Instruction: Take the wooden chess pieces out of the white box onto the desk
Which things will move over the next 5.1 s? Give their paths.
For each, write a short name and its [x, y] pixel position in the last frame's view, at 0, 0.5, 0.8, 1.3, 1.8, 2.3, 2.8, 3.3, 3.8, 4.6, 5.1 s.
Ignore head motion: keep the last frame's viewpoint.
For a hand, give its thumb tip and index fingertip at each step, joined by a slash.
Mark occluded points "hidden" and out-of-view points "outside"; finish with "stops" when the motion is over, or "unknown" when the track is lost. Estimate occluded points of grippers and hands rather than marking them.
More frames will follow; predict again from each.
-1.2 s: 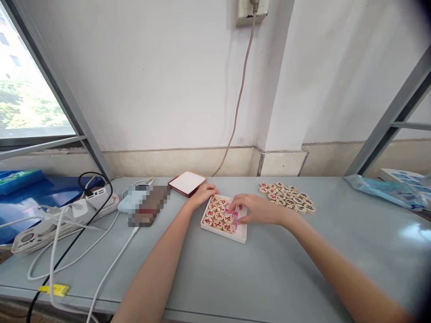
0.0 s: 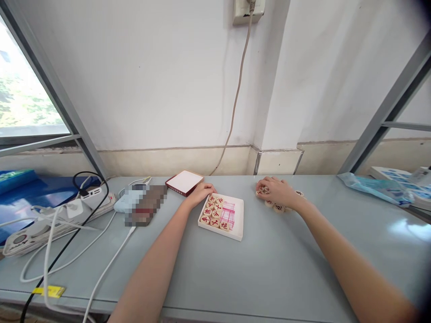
white square box: [222, 216] [222, 216] [221, 217] [220, 217] [220, 218] [220, 217] [217, 224] stops
round wooden chess piece: [224, 225] [224, 225] [224, 225] [221, 225] [231, 210] [259, 198] [260, 199] hidden hidden hidden hidden
round wooden chess piece: [219, 201] [219, 201] [219, 201] [219, 201] [219, 201] [219, 201] [222, 207] [222, 207] [223, 208] [250, 183] [253, 183]
right hand: [258, 193]/[260, 194] [235, 222]/[230, 214] [231, 224]/[229, 220] [225, 232]/[222, 225] [232, 218]/[228, 211] [259, 202]/[255, 199] [226, 209]/[221, 203] [227, 208]/[225, 204] [224, 212]/[223, 207] [248, 182]/[248, 184] [258, 182]/[254, 183]

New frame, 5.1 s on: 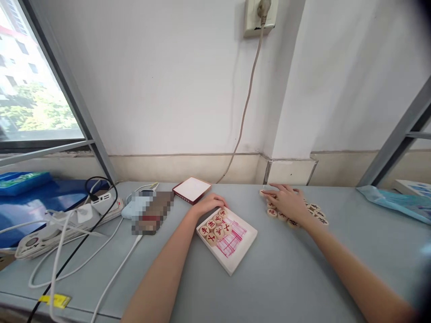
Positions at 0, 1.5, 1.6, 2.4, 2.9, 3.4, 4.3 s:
round wooden chess piece: [226, 227] [256, 196] [258, 197] hidden hidden hidden hidden
round wooden chess piece: [219, 232] [219, 232] [219, 232] [219, 232] [223, 232] [260, 197] hidden
right hand: [270, 193]/[265, 194] [260, 198]/[262, 196] [260, 199]/[262, 197] [268, 195]/[265, 198] [223, 240]/[220, 233] [258, 198]/[256, 197] [221, 244]/[213, 234]

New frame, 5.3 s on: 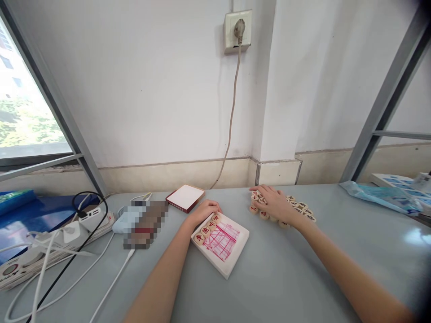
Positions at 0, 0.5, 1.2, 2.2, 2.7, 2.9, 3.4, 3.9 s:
left hand: [217, 212]/[220, 216] [217, 213]/[220, 216] [155, 224]/[161, 211] [144, 242]/[146, 215] [218, 214]/[220, 209] [217, 211]/[218, 205] [207, 208]/[208, 211] [207, 207]/[209, 210]
right hand: [255, 201]/[251, 193] [267, 207]/[253, 205] [226, 221]/[221, 220] [228, 214]/[220, 212] unknown

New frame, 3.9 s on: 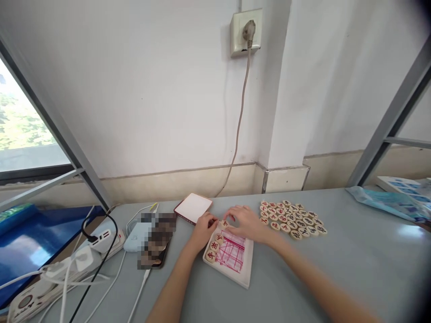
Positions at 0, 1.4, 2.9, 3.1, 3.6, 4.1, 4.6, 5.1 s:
round wooden chess piece: [219, 238] [245, 208] hidden hidden hidden hidden hidden hidden
round wooden chess piece: [215, 246] [215, 246] [217, 246] [221, 245] [223, 244] [227, 217] [253, 215] [249, 215]
left hand: [217, 221]/[220, 224] [218, 221]/[221, 224] [158, 230]/[157, 212] [158, 230]/[161, 213] [161, 232]/[164, 218] [155, 231]/[159, 220] [221, 231]/[223, 222] [211, 229]/[218, 226]
right hand: [227, 225]/[227, 221] [243, 213]/[239, 212] [217, 249]/[214, 245] [219, 249]/[215, 247] [222, 248]/[217, 248] [226, 220]/[222, 217] [254, 216]/[250, 219] [249, 219]/[247, 221]

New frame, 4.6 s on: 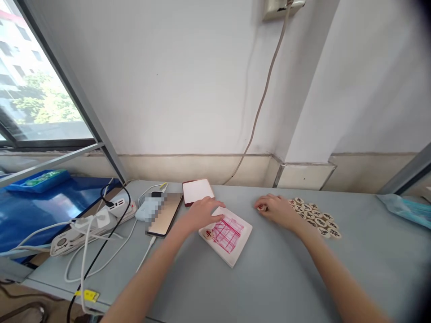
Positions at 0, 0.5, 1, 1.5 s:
round wooden chess piece: [209, 233] [209, 233] [209, 233] [233, 216]
left hand: [224, 216]/[227, 208] [215, 213]/[222, 211] stops
right hand: [260, 207]/[256, 210] [254, 210]/[252, 211] [249, 211]/[242, 208] [235, 224]/[232, 219]

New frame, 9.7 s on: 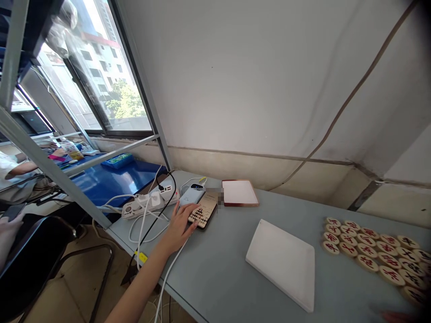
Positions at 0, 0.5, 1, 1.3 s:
left hand: [197, 221]/[201, 207] [197, 218]/[200, 220] [305, 239]/[305, 226] [291, 246]/[293, 232]

